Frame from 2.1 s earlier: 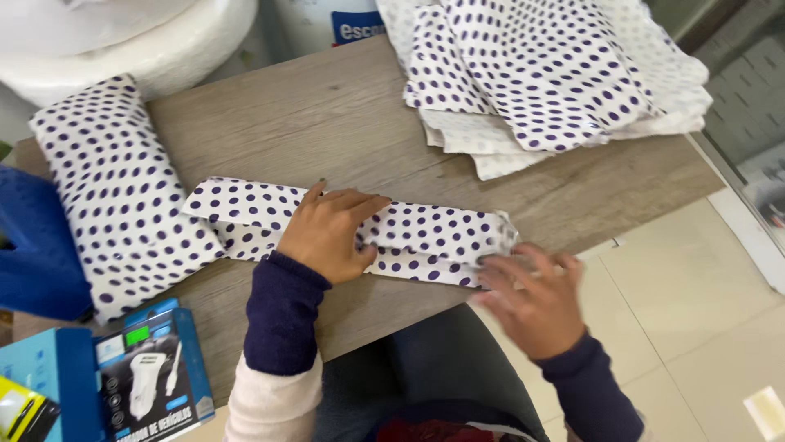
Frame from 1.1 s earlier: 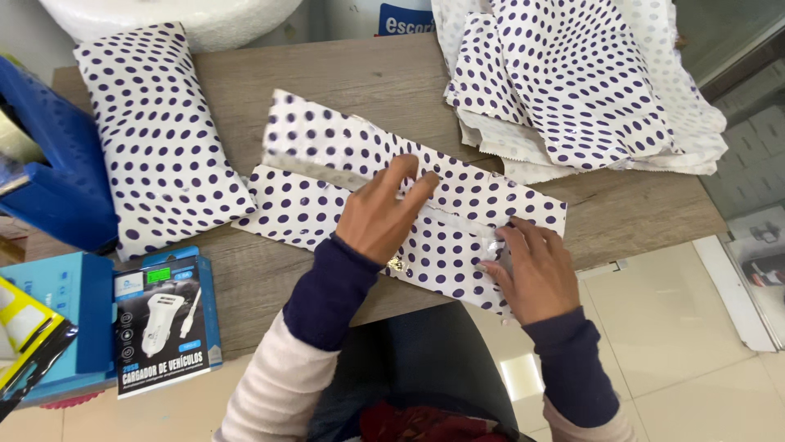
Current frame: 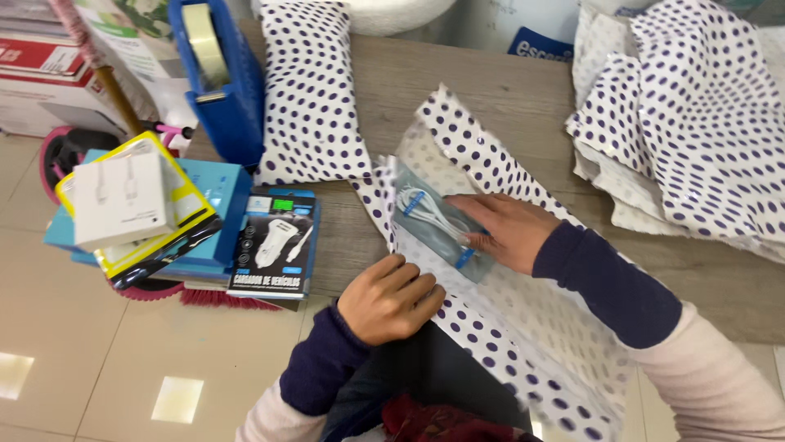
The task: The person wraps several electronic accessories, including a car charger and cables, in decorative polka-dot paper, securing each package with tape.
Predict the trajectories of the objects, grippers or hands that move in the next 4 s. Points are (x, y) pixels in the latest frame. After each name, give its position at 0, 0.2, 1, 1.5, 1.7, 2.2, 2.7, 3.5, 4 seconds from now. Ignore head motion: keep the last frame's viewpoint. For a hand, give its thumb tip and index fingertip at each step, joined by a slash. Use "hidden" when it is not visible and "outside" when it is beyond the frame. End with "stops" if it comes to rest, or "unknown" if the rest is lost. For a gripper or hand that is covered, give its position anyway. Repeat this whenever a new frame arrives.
polka-dot wrapping paper sheet: (497, 276) (503, 274) (515, 291) (507, 304) (554, 339) (624, 113) (675, 100) outside outside
white cable in blue-grey pouch: (439, 223) (437, 226) (448, 205) (555, 215) (610, 205) (745, 180) outside outside outside
left hand: (439, 285)/(434, 295) (434, 298)/(429, 302) (429, 309)/(440, 303) (442, 317)/(435, 315) (438, 276)/(441, 270) (515, 61)/(522, 56) (572, 167)/(580, 136) (661, 173)/(700, 89) (654, 180)/(639, 140)
right hand: (462, 237)/(452, 202) (447, 265)/(447, 205) (445, 232)/(468, 186) (554, 238)/(538, 201) unknown

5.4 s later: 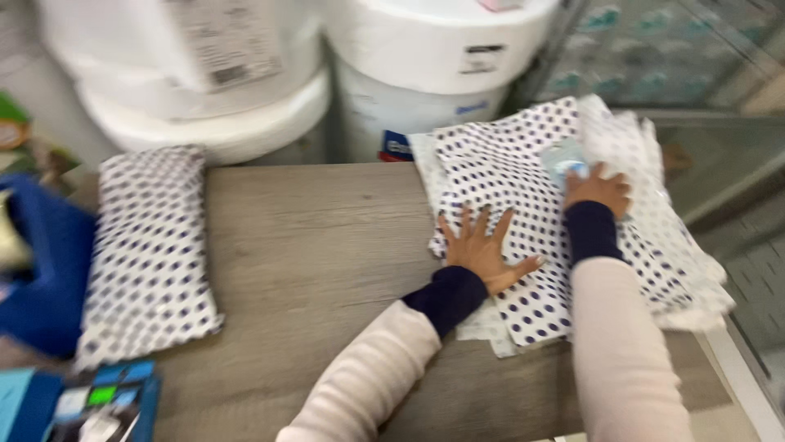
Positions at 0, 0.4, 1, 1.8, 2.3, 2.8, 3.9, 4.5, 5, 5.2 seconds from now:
polka-dot wrapping paper sheet: (546, 221) (435, 257) (514, 265) stops
white cable in blue-grey pouch: (577, 178) (506, 150) outside (35, 436) (55, 422) stops
polka-dot wrapped package: (150, 255) (150, 255) (150, 255) (236, 200) (339, 249) (327, 288) (327, 281) (328, 292) (331, 303) (331, 305)
left hand: (538, 262)/(507, 209) (405, 273)/(395, 213) outside outside outside (342, 432)/(357, 357) (365, 395)/(381, 330) (352, 381)/(379, 348) (361, 356)/(367, 304) (352, 366)/(359, 310)
right hand: (572, 169)/(604, 164) (515, 167)/(495, 118) (117, 406)/(149, 405) (328, 216)/(334, 194) (353, 324)/(354, 323) (406, 377)/(414, 347) (391, 376)/(375, 372) (397, 411)/(407, 413) outside/(405, 434) (430, 398)/(432, 385)

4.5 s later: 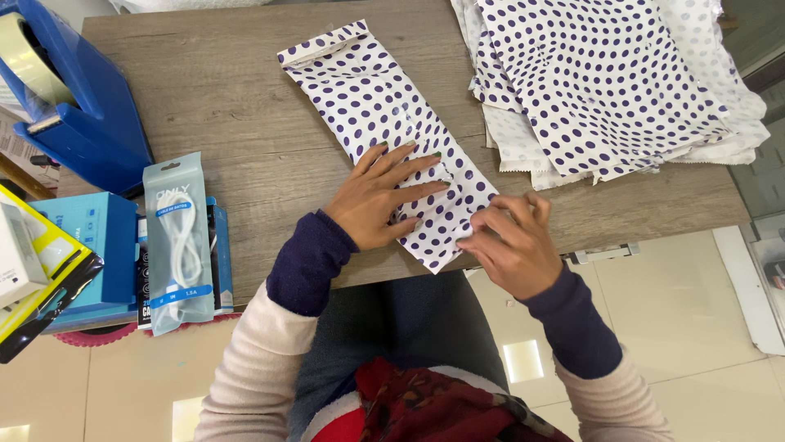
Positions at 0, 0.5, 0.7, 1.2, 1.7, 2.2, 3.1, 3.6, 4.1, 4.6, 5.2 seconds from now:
polka-dot wrapped package: (386, 145) (393, 154) (391, 161) (394, 198) (393, 202) (394, 207) (394, 196) stops
left hand: (418, 221)/(442, 189) (427, 194)/(428, 148) (417, 208)/(419, 158) (409, 187)/(385, 166) (441, 213)/(418, 148) (444, 219)/(423, 158) (411, 196)/(403, 138) (398, 131)/(400, 95) (396, 106)/(389, 85) (400, 104)/(398, 81) (415, 82)/(413, 78)
right hand: (461, 244)/(470, 245) (466, 274)/(470, 261) (489, 234)/(491, 223) (451, 188)/(451, 189) (376, 106)/(364, 95) (384, 78)/(376, 51) (428, 91)/(418, 87) (409, 67)/(409, 70) (409, 65)/(415, 67) (414, 61)/(423, 70) (437, 83)/(407, 69)

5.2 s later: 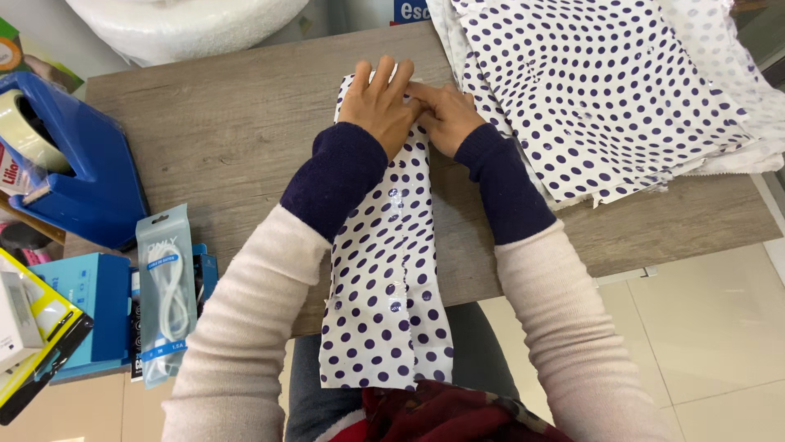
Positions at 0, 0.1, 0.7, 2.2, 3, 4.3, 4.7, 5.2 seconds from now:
polka-dot wrapped package: (385, 231) (385, 231) (379, 232) (381, 225) (382, 219) (378, 215) stops
left hand: (407, 112)/(406, 107) (408, 107)/(399, 108) (386, 117)/(394, 122) (387, 113)/(386, 102) (385, 114)/(371, 46) (380, 166)/(386, 161) (385, 173)/(394, 162) (388, 173)/(372, 166)
right hand: (428, 112)/(397, 101) (429, 112)/(394, 96) (415, 124)/(388, 87) (391, 111)/(384, 112) (387, 113)/(396, 114) (396, 153)/(400, 138) stops

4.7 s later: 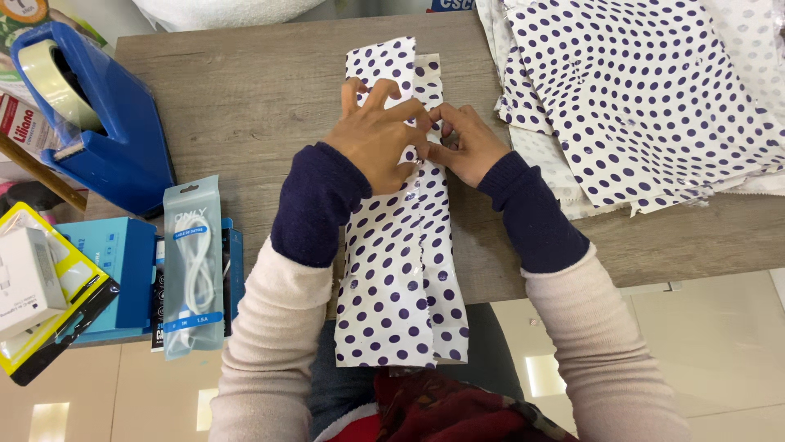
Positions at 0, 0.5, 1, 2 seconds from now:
left hand: (411, 168)/(421, 158) (416, 168)/(400, 160) (418, 210)/(427, 209) (408, 226)/(411, 225)
right hand: (420, 148)/(427, 133) (424, 147)/(426, 134) (444, 151)/(429, 120) (426, 210)/(423, 190)

